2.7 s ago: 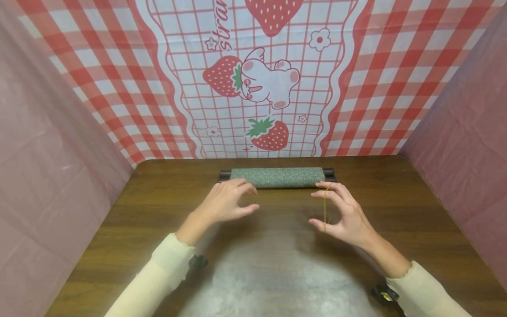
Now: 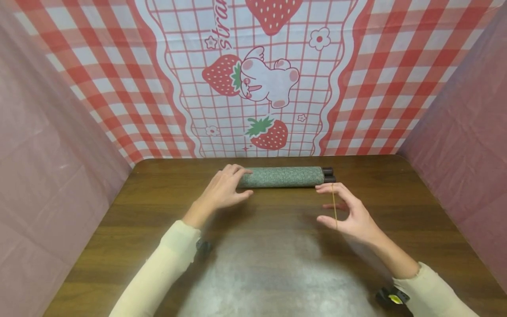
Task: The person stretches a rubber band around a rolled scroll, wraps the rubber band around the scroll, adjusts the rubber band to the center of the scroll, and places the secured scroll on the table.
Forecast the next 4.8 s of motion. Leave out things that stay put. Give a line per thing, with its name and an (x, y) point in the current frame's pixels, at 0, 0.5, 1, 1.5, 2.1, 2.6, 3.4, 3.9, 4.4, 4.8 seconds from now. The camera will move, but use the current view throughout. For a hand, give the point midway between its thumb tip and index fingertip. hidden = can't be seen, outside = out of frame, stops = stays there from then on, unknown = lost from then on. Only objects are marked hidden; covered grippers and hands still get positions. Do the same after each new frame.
yellow rubber band: (334, 207) (335, 208) (333, 211) (332, 213) (334, 215) (333, 216) (332, 217) (339, 213) (334, 214) (334, 214)
right hand: (322, 205) (323, 206) (321, 210) (320, 212) stops

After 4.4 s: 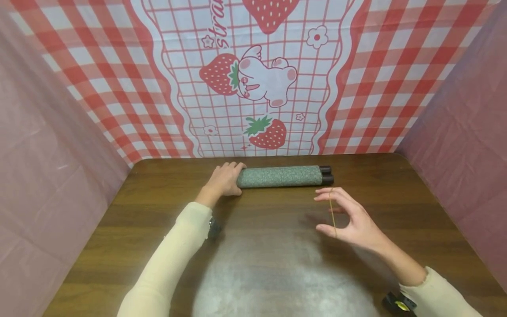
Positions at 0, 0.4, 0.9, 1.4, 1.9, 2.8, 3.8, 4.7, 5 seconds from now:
rolled green scroll: (276, 177) (275, 177) (274, 178) (272, 179) (270, 178) (269, 179) (264, 179) (261, 181) (260, 182)
yellow rubber band: (333, 213) (333, 213) (332, 213) (333, 211) (338, 207) (342, 202) (347, 195) (352, 195) (353, 195)
left hand: (248, 179) (248, 179) (246, 178) (240, 178) (239, 179) (237, 180) (231, 180) (228, 182) (226, 183)
right hand: (321, 214) (320, 213) (321, 212) (320, 212) (325, 206) (330, 200) (335, 194) (338, 197) (340, 197)

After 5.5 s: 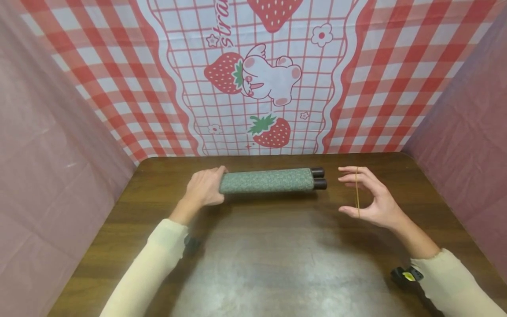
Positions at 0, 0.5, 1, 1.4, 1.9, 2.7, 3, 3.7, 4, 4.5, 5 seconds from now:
rolled green scroll: (262, 181) (259, 183) (258, 183) (258, 183) (258, 184) (263, 187) (265, 187) (269, 186) (270, 189) (269, 192) (267, 196)
yellow rubber band: (358, 193) (355, 192) (352, 191) (351, 188) (348, 189) (342, 190) (340, 190) (335, 191) (333, 189) stops
right hand: (344, 196) (341, 196) (339, 193) (339, 190) (336, 192) (330, 192) (328, 191) (322, 192) stops

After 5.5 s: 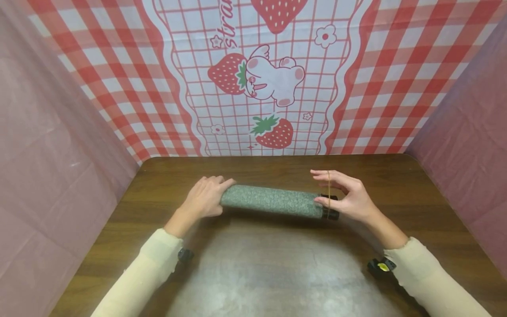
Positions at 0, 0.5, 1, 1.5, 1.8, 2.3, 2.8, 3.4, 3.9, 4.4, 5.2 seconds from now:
rolled green scroll: (269, 200) (268, 203) (266, 206) (267, 204) (267, 202) (266, 194) (261, 187) (257, 181) (259, 180) (262, 178) (265, 172)
yellow rubber band: (329, 194) (326, 196) (325, 198) (327, 198) (326, 198) (324, 194) (318, 189) (311, 186) (315, 185) (317, 185) (316, 177)
left hand: (232, 192) (232, 194) (232, 195) (233, 194) (233, 194) (230, 190) (225, 188) (221, 185) (223, 187) (226, 190) (230, 192)
right hand: (319, 191) (319, 185) (323, 177) (325, 176) (323, 182) (319, 195) (318, 207) (318, 218) (317, 211) (312, 208) (323, 193)

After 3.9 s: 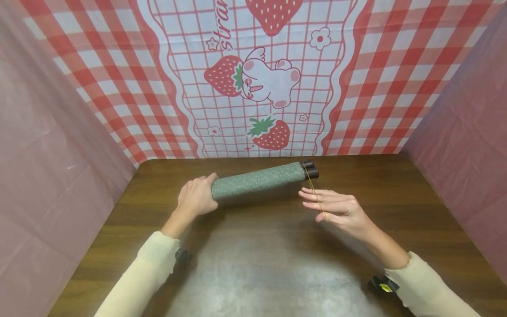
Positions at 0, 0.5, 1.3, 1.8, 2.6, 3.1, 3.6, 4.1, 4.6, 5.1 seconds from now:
rolled green scroll: (256, 181) (259, 179) (262, 173) (265, 169) (263, 168) (263, 167) (260, 166) (256, 166) (257, 170) (256, 171)
yellow rubber band: (311, 186) (313, 185) (312, 177) (315, 170) (320, 160) (320, 159) (319, 162) (315, 165) (316, 168) (316, 171)
left hand: (220, 188) (224, 192) (228, 193) (230, 193) (227, 190) (225, 187) (219, 181) (215, 179) stops
right hand: (314, 211) (309, 208) (319, 193) (330, 180) (345, 164) stops

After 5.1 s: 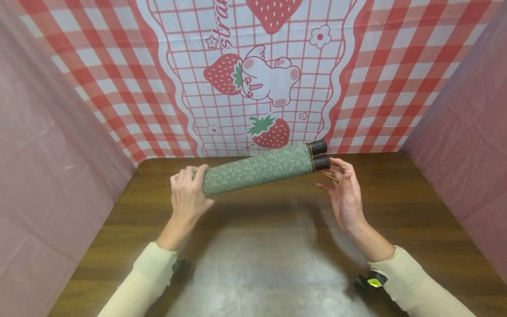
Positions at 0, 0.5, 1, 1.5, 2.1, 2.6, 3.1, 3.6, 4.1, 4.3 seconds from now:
rolled green scroll: (256, 170) (257, 173) (257, 178) (257, 182) (260, 189) (263, 192) (263, 196) (264, 199) (264, 200) (263, 204)
yellow rubber band: (316, 170) (317, 176) (318, 180) (319, 183) (323, 191) (325, 196) (325, 202) stops
right hand: (342, 164) (342, 167) (337, 168) (333, 170) (327, 177) (323, 181) (321, 184) stops

